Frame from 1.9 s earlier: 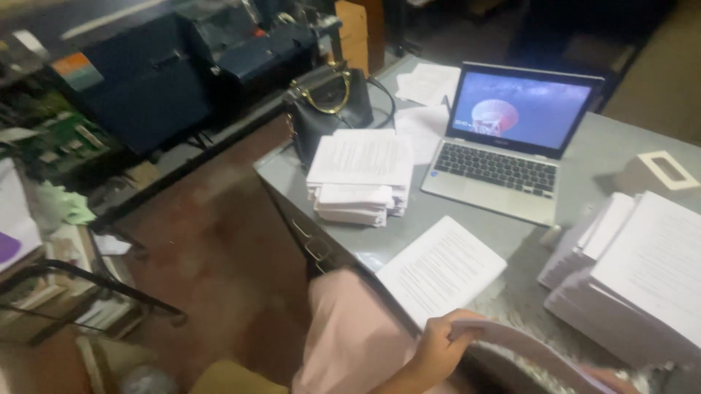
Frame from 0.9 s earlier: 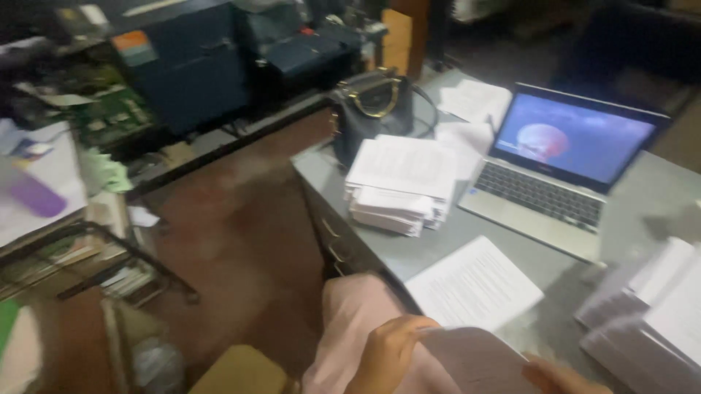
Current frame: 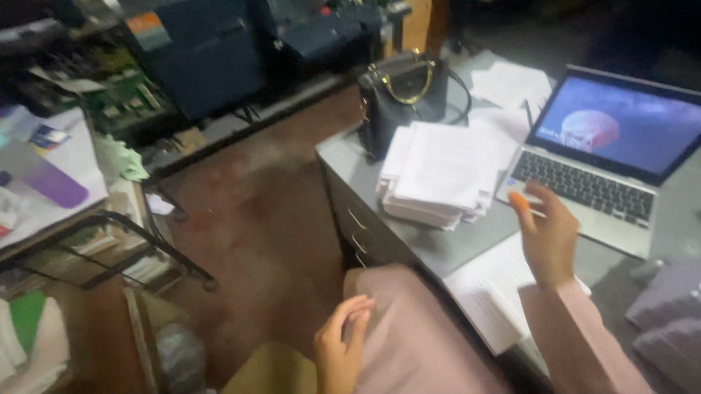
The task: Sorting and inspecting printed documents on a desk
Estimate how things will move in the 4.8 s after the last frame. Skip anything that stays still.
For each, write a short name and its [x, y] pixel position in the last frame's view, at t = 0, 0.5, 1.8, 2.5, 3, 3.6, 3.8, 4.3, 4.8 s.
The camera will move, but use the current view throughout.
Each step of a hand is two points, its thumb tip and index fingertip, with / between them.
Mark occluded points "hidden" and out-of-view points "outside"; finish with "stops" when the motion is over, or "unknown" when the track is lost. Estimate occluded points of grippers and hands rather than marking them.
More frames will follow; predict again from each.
set of printed white sheets: [506, 291] [506, 291] [523, 289] [523, 286] [519, 284] [520, 287] [521, 285] [521, 279] [519, 286]
left hand: [367, 314]/[369, 302] [500, 322]/[513, 307] [486, 319]/[498, 288] [507, 333]/[493, 279] [483, 322]/[495, 287] [495, 321]/[494, 285] [492, 325]/[493, 284] [487, 314]/[495, 286] [497, 319]/[491, 281]
right hand: [509, 202]/[519, 194] [533, 328]/[528, 318] [527, 337]/[524, 325] [518, 324]/[522, 317] [523, 331]/[526, 322] [518, 345]/[528, 327] [521, 332]/[528, 322] [523, 346]/[530, 323] [514, 350]/[519, 328]

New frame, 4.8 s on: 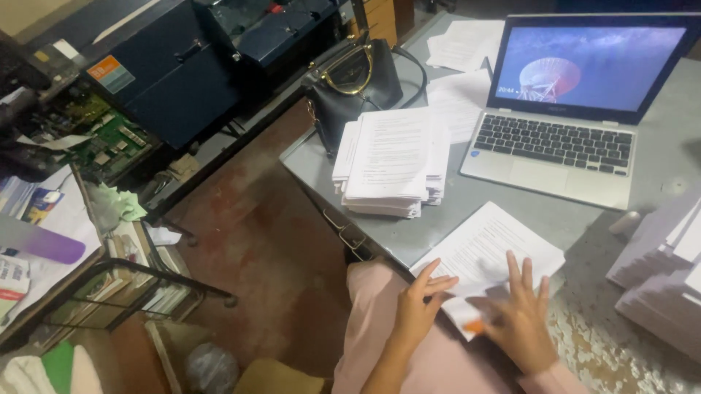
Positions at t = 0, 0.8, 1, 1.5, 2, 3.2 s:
left hand: [448, 297]/[438, 259] [453, 297]/[438, 259] [444, 299]/[441, 260] [442, 291]/[440, 258] [435, 294]/[440, 261] [455, 304]/[473, 299]
right hand: [474, 323]/[475, 301] [468, 317]/[476, 290] [472, 313]/[478, 300] [479, 322]/[484, 301] [470, 298]/[478, 289] [478, 302]/[491, 278]

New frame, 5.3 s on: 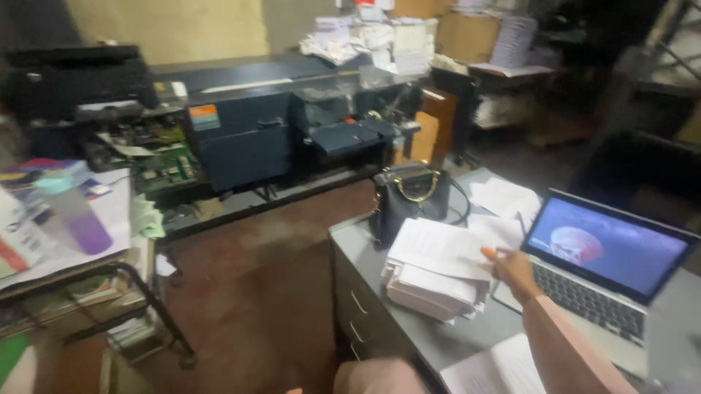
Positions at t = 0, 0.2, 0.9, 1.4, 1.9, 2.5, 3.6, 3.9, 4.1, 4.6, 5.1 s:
set of printed white sheets: [498, 374] [498, 374] [498, 374] [511, 365] [499, 375] [497, 377] [491, 381] [491, 379] [494, 376] [498, 388] [495, 385]
right hand: [484, 254]/[498, 257] [534, 291]/[543, 276] outside outside outside outside outside outside outside outside outside

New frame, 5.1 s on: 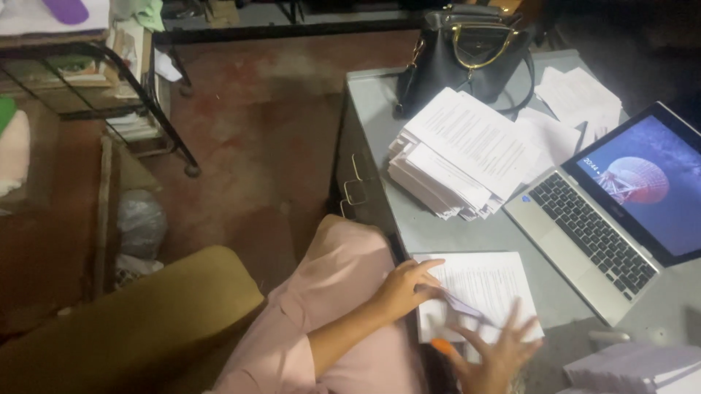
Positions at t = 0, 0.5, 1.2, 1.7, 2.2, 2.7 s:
left hand: [438, 298]/[445, 263] [441, 315]/[445, 260] [434, 316]/[447, 262] [425, 300]/[446, 265] [421, 292]/[446, 266] [428, 299]/[445, 262]
right hand: [443, 339]/[465, 330] [437, 324]/[459, 327] [445, 313]/[463, 312] [460, 317]/[469, 313] [461, 320]/[469, 317] [459, 312]/[470, 311]

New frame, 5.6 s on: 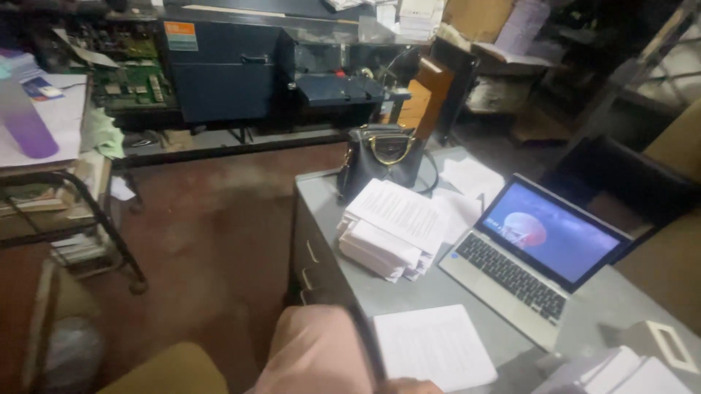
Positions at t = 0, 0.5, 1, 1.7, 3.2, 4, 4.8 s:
set of printed white sheets: hidden [406, 278] [409, 217] [404, 223] stops

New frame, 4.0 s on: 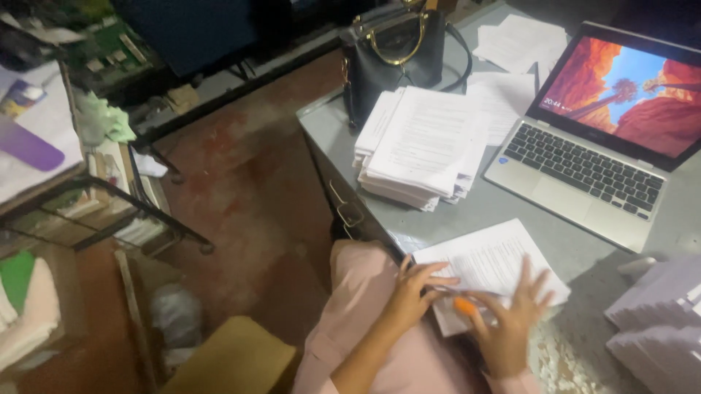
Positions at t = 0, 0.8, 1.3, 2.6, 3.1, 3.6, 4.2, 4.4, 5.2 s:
left hand: [446, 293]/[448, 265] [431, 295]/[446, 265] [425, 295]/[445, 267] [447, 308]/[442, 277] [452, 312]/[457, 275] [429, 293]/[453, 275] [450, 286]/[454, 279] [447, 289]/[454, 278] [448, 315]/[456, 278]
right hand: [467, 305]/[467, 295] [508, 313]/[499, 306] [538, 311]/[520, 308] [451, 290]/[461, 282] [464, 291]/[474, 287] [477, 298]/[480, 295] [462, 328]/[468, 310] [449, 324]/[469, 302] [452, 294]/[462, 281]

